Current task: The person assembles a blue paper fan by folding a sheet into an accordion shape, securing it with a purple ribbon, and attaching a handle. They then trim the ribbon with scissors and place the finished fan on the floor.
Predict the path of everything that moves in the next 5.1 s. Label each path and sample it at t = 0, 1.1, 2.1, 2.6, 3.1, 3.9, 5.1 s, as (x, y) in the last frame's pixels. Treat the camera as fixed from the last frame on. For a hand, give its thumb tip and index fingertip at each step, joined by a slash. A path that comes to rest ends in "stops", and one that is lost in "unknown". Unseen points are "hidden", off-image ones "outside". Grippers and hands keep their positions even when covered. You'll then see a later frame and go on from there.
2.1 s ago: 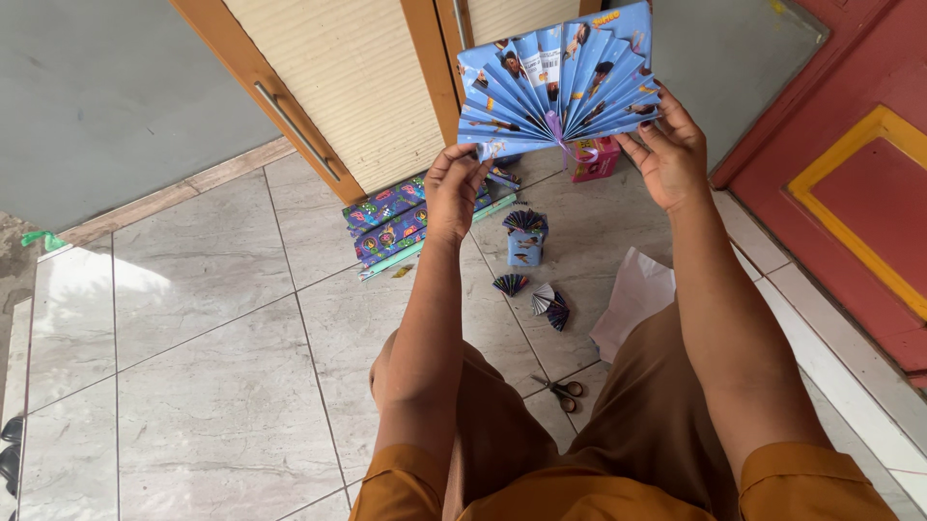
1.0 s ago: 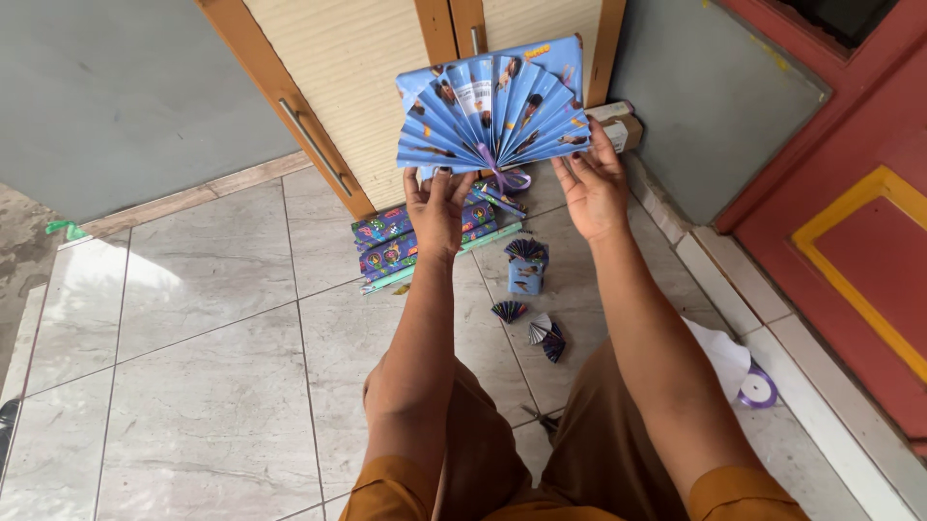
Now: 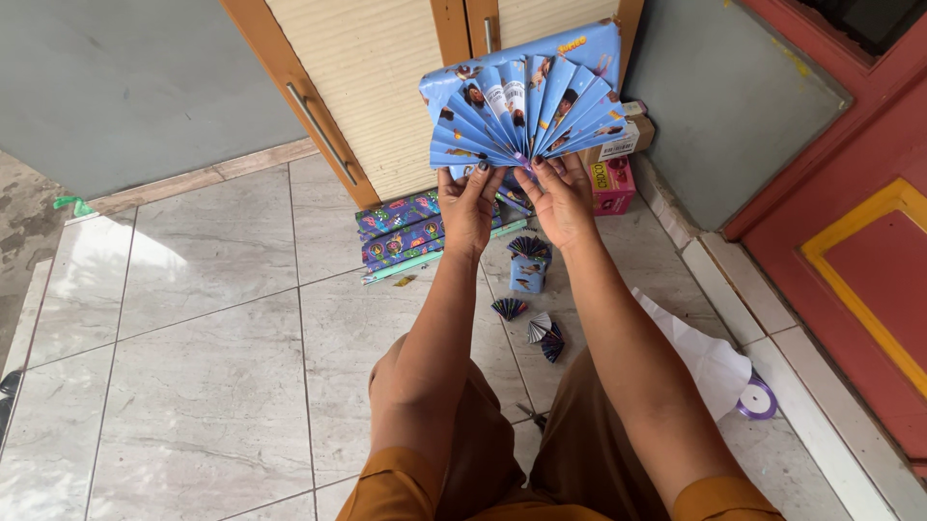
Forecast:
blue wrapped gift with pleated fan and purple ribbon: (524, 101) (495, 126) (531, 264) (528, 123) (531, 93) (530, 105) (555, 117)
left hand: (484, 167)/(460, 140) (452, 192)/(421, 173) (486, 299)/(464, 278) (472, 181)/(435, 154) (465, 157)/(436, 125) (445, 175)/(439, 162) (464, 176)/(468, 170)
right hand: (538, 161)/(547, 140) (588, 169)/(587, 147) (599, 308)/(601, 295) (627, 187)/(623, 161) (634, 143)/(633, 107) (629, 147)/(632, 126) (652, 160)/(656, 136)

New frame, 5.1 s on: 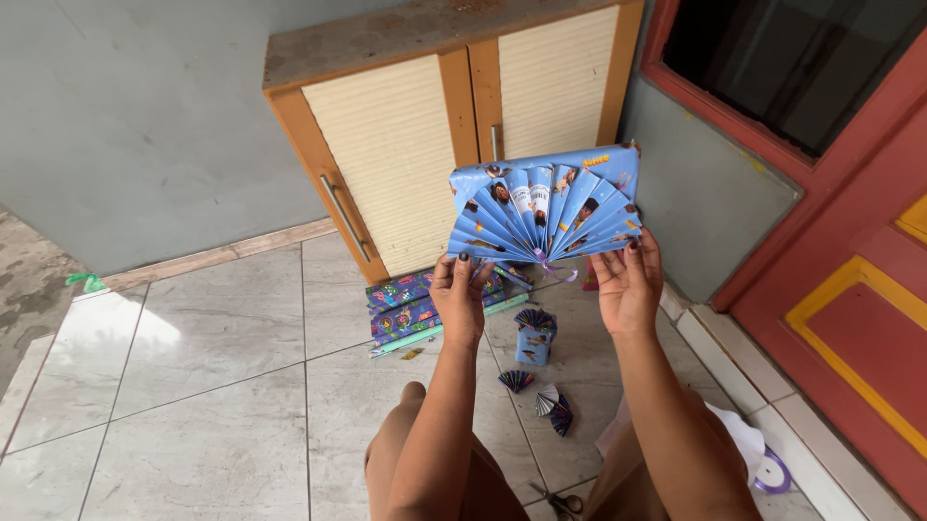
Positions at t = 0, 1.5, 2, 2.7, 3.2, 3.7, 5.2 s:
blue wrapped gift with pleated fan and purple ribbon: (545, 205) (425, 376) (427, 400) stops
left hand: (462, 257)/(465, 251) (400, 428)/(392, 424) (409, 443)/(398, 447) (401, 434)/(399, 440) (474, 372)/(474, 369) (477, 381)/(481, 375) (469, 387)/(476, 383)
right hand: (635, 246)/(636, 223) (575, 374)/(569, 370) (568, 403)/(563, 401) (537, 417)/(535, 414) (533, 402)/(531, 399) (546, 396)/(544, 394) (489, 370)/(486, 365)

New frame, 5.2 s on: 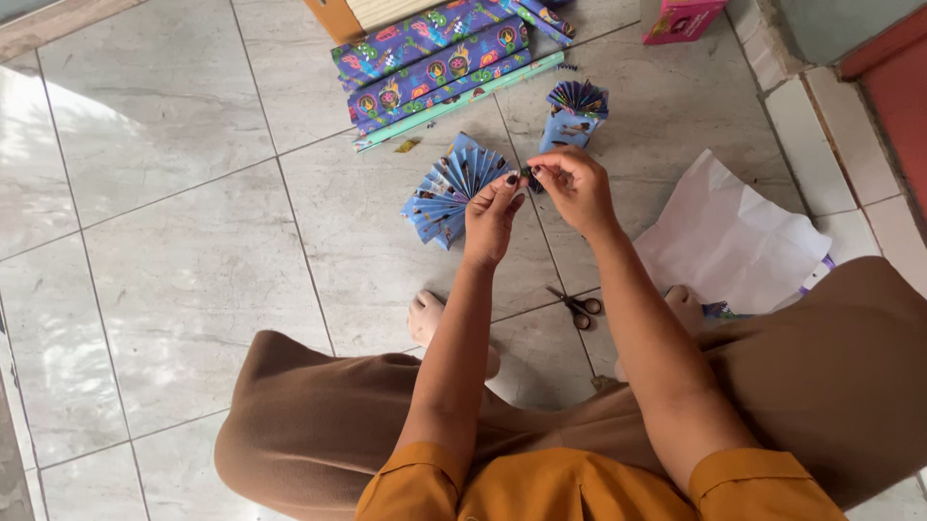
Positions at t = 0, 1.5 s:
small ribbon scrap: (523, 175) (545, 188)
left hand: (507, 184)/(516, 177) (531, 190)/(545, 190)
right hand: (538, 170)/(533, 162) (556, 183)/(553, 180)

